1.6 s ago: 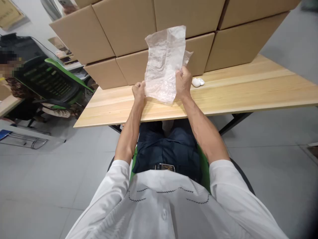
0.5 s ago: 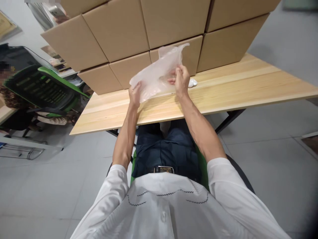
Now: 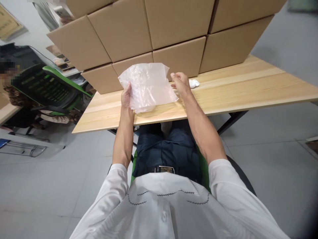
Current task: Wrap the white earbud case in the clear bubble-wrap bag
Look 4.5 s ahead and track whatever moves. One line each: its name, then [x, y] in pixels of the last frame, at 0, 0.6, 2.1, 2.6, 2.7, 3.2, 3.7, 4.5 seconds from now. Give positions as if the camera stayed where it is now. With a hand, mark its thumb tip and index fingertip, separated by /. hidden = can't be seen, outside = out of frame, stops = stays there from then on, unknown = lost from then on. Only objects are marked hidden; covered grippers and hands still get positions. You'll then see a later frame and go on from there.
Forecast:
clear pinkish bubble-wrap bag: [149, 86] [152, 93] [158, 98] [159, 98] [158, 99] [158, 97] [157, 95] [156, 97]
left hand: [130, 77]/[136, 81] [136, 84]/[136, 83] [140, 101]/[140, 88] [141, 101]/[143, 97] [141, 98]/[142, 96] [153, 104]/[150, 97] [146, 105]/[150, 104] [148, 102]/[146, 109]

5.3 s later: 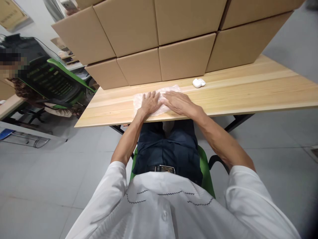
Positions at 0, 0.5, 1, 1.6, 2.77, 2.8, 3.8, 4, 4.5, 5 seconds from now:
left hand: [161, 101]/[159, 94] [163, 100]/[159, 93] [164, 100]/[161, 94] [164, 101]/[161, 95] [157, 101]/[152, 94] [157, 101]/[152, 94] [145, 102]/[141, 96] [142, 103]/[139, 96] [138, 101]/[135, 94] [146, 117]/[145, 107]
right hand: [161, 100]/[161, 98] [155, 96]/[158, 93] [179, 78]/[179, 79] [170, 84]/[172, 82] [164, 94]/[169, 86] [164, 94]/[170, 86] [168, 92]/[174, 85] [169, 93]/[175, 86] [176, 94]/[177, 86] [176, 114]/[172, 105]

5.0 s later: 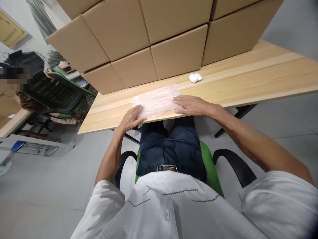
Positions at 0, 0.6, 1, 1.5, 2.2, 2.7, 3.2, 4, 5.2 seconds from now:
left hand: [145, 117]/[143, 108] [148, 118]/[144, 105] [153, 112]/[156, 106] [151, 112]/[155, 107] [158, 111]/[160, 112] [155, 114]/[159, 111] [156, 113]/[158, 112] [163, 111]/[158, 118] [156, 111]/[155, 115]
right hand: [174, 112]/[170, 103] [177, 104]/[173, 104] [173, 110]/[172, 111] [176, 112]/[167, 110] [176, 106]/[171, 108] [175, 110]/[171, 111] [174, 108]/[171, 111] [172, 103]/[175, 108] [169, 101]/[169, 102]

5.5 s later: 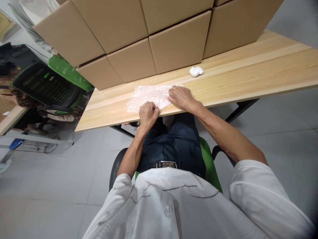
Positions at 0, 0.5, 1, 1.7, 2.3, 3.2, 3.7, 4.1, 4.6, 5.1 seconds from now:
left hand: [155, 108]/[154, 111] [154, 109]/[154, 111] [154, 109]/[154, 111] [155, 107]/[152, 111] [153, 106]/[152, 109] [152, 107]/[152, 108] [151, 107]/[154, 104] [151, 107]/[155, 106] [152, 107]/[155, 106] [158, 107]/[159, 105]
right hand: [168, 96]/[169, 97] [169, 96]/[170, 96] [169, 96]/[170, 96] [170, 96]/[170, 95] [173, 96]/[171, 97] [173, 97]/[166, 91] [177, 98]/[170, 93] [179, 96]/[172, 92] [167, 106]/[166, 107] [168, 103]/[167, 105]

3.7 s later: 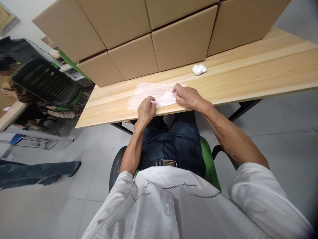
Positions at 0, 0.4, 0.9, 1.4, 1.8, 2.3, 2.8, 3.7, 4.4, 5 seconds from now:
left hand: [152, 105]/[155, 102] [152, 105]/[157, 104] [153, 105]/[156, 104] [160, 105]/[160, 103] [157, 102]/[157, 106] [154, 102]/[152, 106] [149, 103]/[147, 106] [176, 111]/[171, 97] [179, 116]/[173, 97] [171, 115]/[169, 98]
right hand: [179, 97]/[172, 91] [181, 94]/[174, 90] [169, 104]/[167, 106] [169, 101]/[169, 103] [171, 98]/[170, 101] [172, 95]/[173, 97] [171, 96]/[173, 96] [171, 96]/[172, 96] [170, 96]/[172, 96] [178, 93]/[180, 92]

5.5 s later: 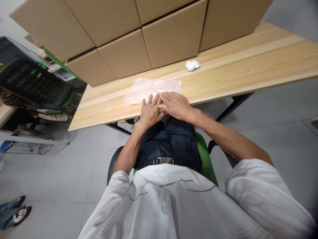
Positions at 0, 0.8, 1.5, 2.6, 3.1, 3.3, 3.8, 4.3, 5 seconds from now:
clear pinkish bubble-wrap bag: [153, 90] [153, 91] [160, 89] [166, 91] [166, 90] stops
left hand: [164, 113]/[162, 96] [164, 108]/[163, 100] [152, 101]/[151, 92] [154, 107]/[157, 95] [150, 106]/[156, 96] [153, 109]/[157, 98] [150, 106]/[156, 100] [150, 107]/[154, 103] [151, 105]/[151, 106]
right hand: [159, 106]/[157, 97] [173, 95]/[167, 93] [163, 114]/[155, 108] [159, 112]/[149, 110] unknown

